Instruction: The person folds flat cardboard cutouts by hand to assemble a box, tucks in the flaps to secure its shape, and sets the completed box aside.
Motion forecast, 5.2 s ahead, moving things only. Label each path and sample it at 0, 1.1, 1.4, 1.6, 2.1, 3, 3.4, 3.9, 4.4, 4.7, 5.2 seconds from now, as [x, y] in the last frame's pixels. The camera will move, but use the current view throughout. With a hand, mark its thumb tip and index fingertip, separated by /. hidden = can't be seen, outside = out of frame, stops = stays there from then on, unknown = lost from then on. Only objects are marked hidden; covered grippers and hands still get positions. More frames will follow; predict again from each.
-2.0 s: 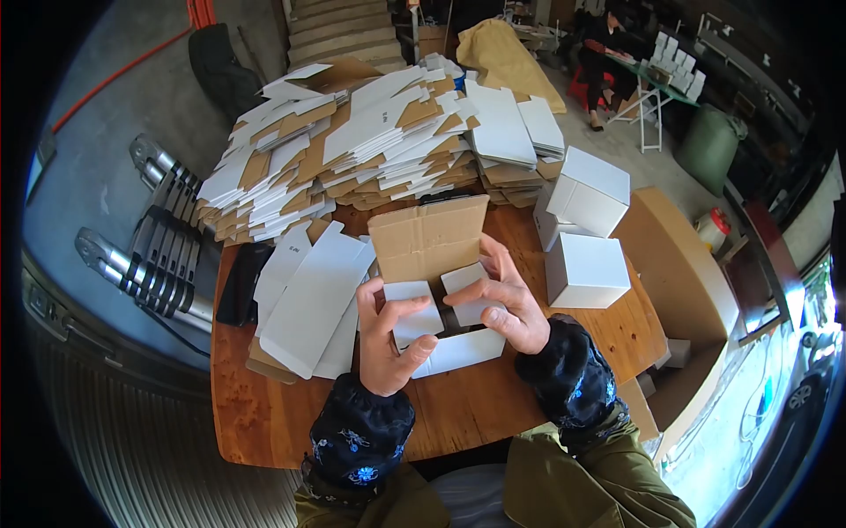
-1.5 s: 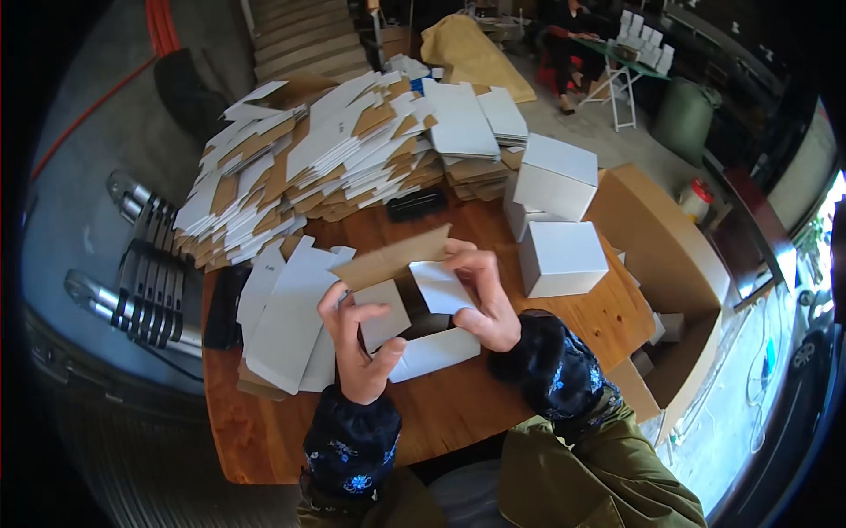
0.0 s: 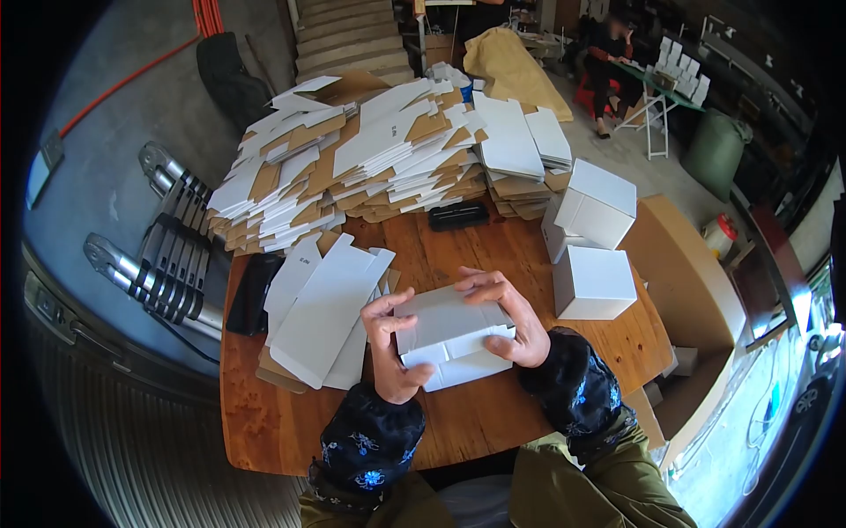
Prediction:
white cardboard box: [452, 335] [458, 344] [455, 346] [454, 343] [428, 311] [449, 301] [459, 305] [447, 311] [432, 293] [429, 293] [438, 297]
left hand: [444, 367]/[410, 320] [445, 350]/[433, 321] [443, 342]/[426, 300] [428, 331]/[409, 287] [350, 303]/[351, 280] [466, 348]/[423, 283] [448, 349]/[417, 278] [430, 318]/[399, 258] [399, 308]/[359, 258] [410, 308]/[365, 268] [415, 313]/[371, 269]
right hand: [485, 345]/[471, 305] [470, 344]/[459, 320] [483, 319]/[456, 299] [512, 302]/[467, 271] [523, 316]/[475, 253] [499, 293]/[489, 249] [506, 295]/[509, 267] [480, 305]/[469, 274] [466, 311]/[486, 227] [468, 307]/[484, 252] [461, 333]/[465, 303]

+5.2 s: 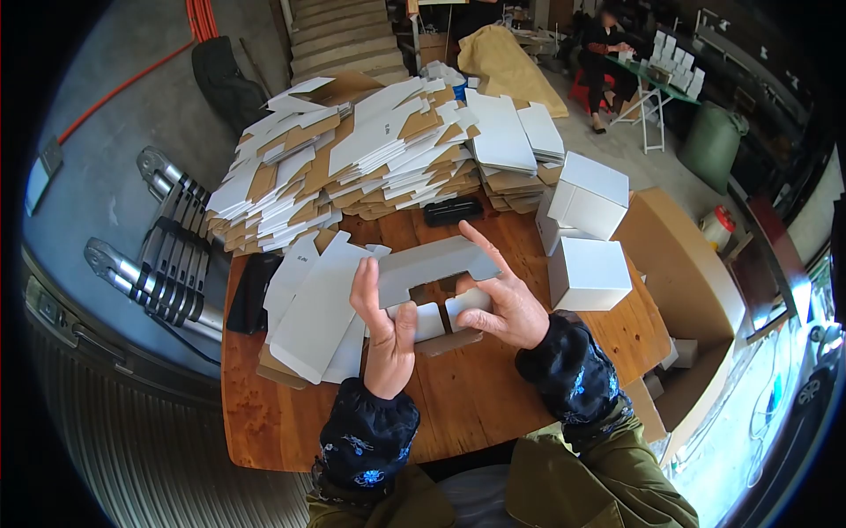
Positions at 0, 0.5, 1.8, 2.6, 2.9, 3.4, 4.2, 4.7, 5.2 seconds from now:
white cardboard box: [432, 289] [434, 293] [442, 275] [458, 289] [453, 297] [446, 297] [444, 294] [445, 296] [452, 291]
left hand: [410, 305]/[366, 263] [439, 308]/[380, 253] [448, 328]/[431, 332] [467, 344]/[443, 340] [470, 352]/[410, 316] [465, 340]/[413, 284] [435, 372]/[378, 263] [437, 380]/[378, 263] [433, 382]/[393, 267]
right hand: [455, 324]/[459, 295] [454, 323]/[461, 293] [501, 273]/[503, 271] [523, 287]/[500, 263] [508, 293]/[495, 273] [488, 311]/[482, 280] [485, 338]/[465, 272] [476, 328]/[473, 302] [482, 312]/[480, 302]

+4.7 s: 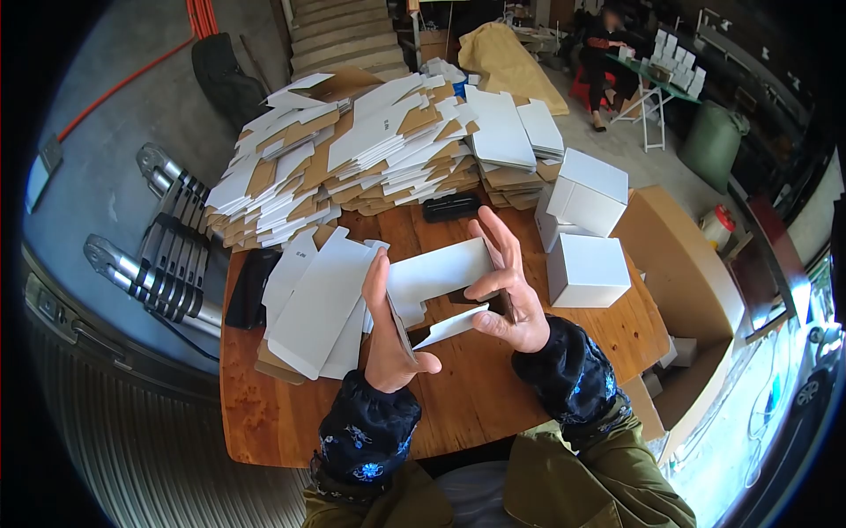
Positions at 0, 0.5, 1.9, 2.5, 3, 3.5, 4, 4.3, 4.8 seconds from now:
white cardboard box: [443, 290] [450, 285] [429, 292] [424, 288] [439, 291] [437, 294] [418, 295] [428, 293] [432, 294]
left hand: [434, 375]/[376, 257] [430, 377]/[391, 262] [411, 312]/[380, 270] [422, 317]/[374, 262] [444, 331]/[378, 258] [428, 313]/[370, 259] [397, 302]/[357, 262] [407, 309]/[367, 265] [424, 312]/[377, 258]
right hand: [474, 323]/[471, 297] [480, 307]/[478, 297] [482, 297]/[469, 240] [479, 327]/[452, 270] [473, 298]/[462, 242] [470, 303]/[461, 267] [473, 345]/[444, 303] [449, 311]/[450, 275] [451, 299]/[471, 234]

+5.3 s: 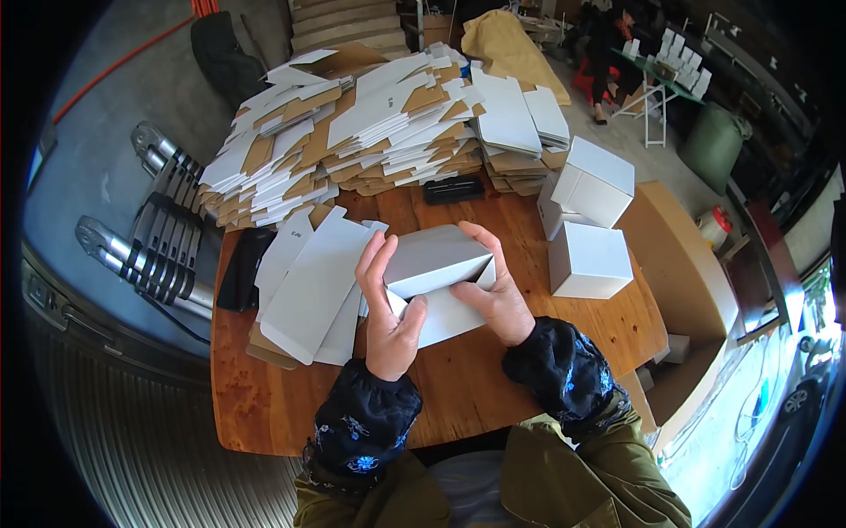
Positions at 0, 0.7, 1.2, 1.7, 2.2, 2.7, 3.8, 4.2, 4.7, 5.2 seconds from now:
white cardboard box: [438, 280] [443, 249] [437, 275] [443, 291] [446, 291] [447, 297] [443, 288] [442, 288] [440, 295] [445, 295]
left hand: [420, 300]/[390, 240] [411, 287]/[399, 245] [404, 279]/[382, 238] [396, 297]/[374, 242] [415, 302]/[382, 240] [392, 322]/[380, 248] [399, 313]/[400, 257] [400, 312]/[401, 257] [397, 308]/[403, 261] [405, 307]/[412, 256]
right hand: [452, 289]/[464, 223] [463, 306]/[476, 251] [481, 316]/[481, 252] [461, 320]/[441, 285] [482, 286]/[479, 258] [491, 270]/[492, 247] [452, 304]/[436, 303] [449, 325]/[436, 310] [431, 339]/[434, 321] [466, 315]/[473, 308]

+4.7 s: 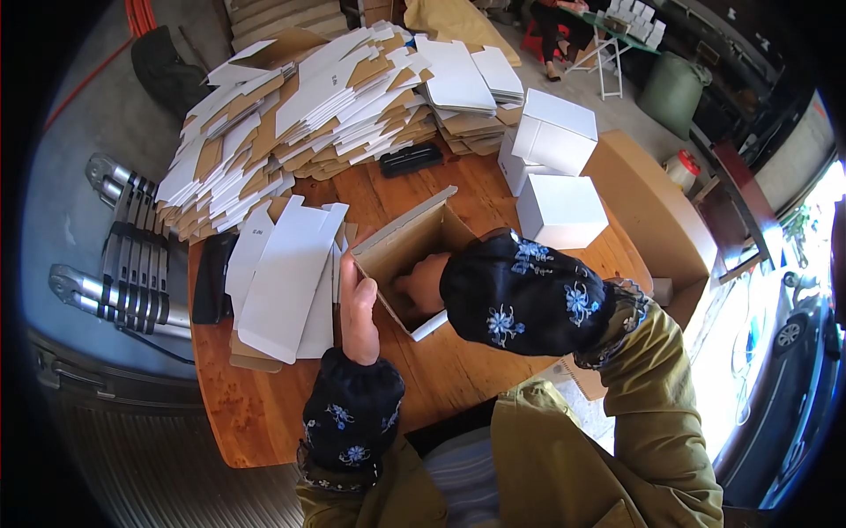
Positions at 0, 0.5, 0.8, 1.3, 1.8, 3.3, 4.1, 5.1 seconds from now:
white cardboard box: [411, 267] [416, 266] [420, 265] [418, 264] [416, 262] [448, 257] [421, 273] [412, 263]
left hand: [368, 287]/[368, 237] [376, 284]/[375, 231] [391, 288]/[362, 231] [432, 303]/[360, 243] [435, 309]/[356, 241] [442, 308]/[366, 243] [438, 325]/[356, 268] [431, 318]/[340, 253]
right hand: [410, 314]/[410, 295] [442, 283]/[448, 276] [447, 286]/[450, 279] [432, 295]/[426, 288] [414, 298]/[409, 288] [446, 287]/[441, 284] [415, 309]/[422, 298] [433, 282]/[427, 279]

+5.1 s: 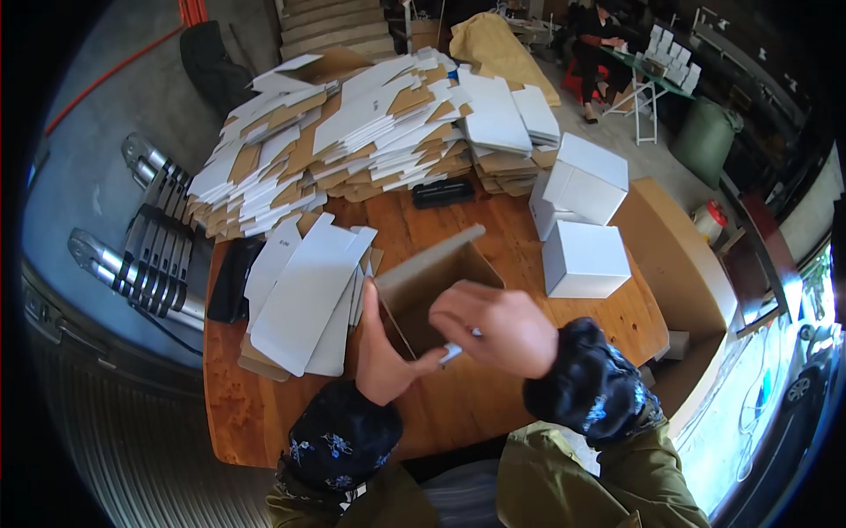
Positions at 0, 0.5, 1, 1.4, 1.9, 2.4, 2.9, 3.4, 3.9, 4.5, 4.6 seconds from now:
white cardboard box: [432, 298] [422, 300] [434, 292] [438, 291] [423, 298] [421, 295] [418, 301] stops
left hand: [444, 353]/[363, 278] [433, 355]/[367, 292] [430, 349]/[360, 273] [435, 339]/[430, 319] [428, 323]/[420, 324] [453, 322]/[444, 318] [458, 324]/[449, 318] [456, 329]/[447, 319] [454, 330]/[449, 318] [463, 330]/[460, 317] [457, 327]/[453, 318]
right hand: [450, 320]/[445, 316] [503, 278]/[453, 241] [499, 291]/[472, 228] [474, 299]/[472, 230] [468, 323]/[468, 239] [459, 327]/[462, 244] stops

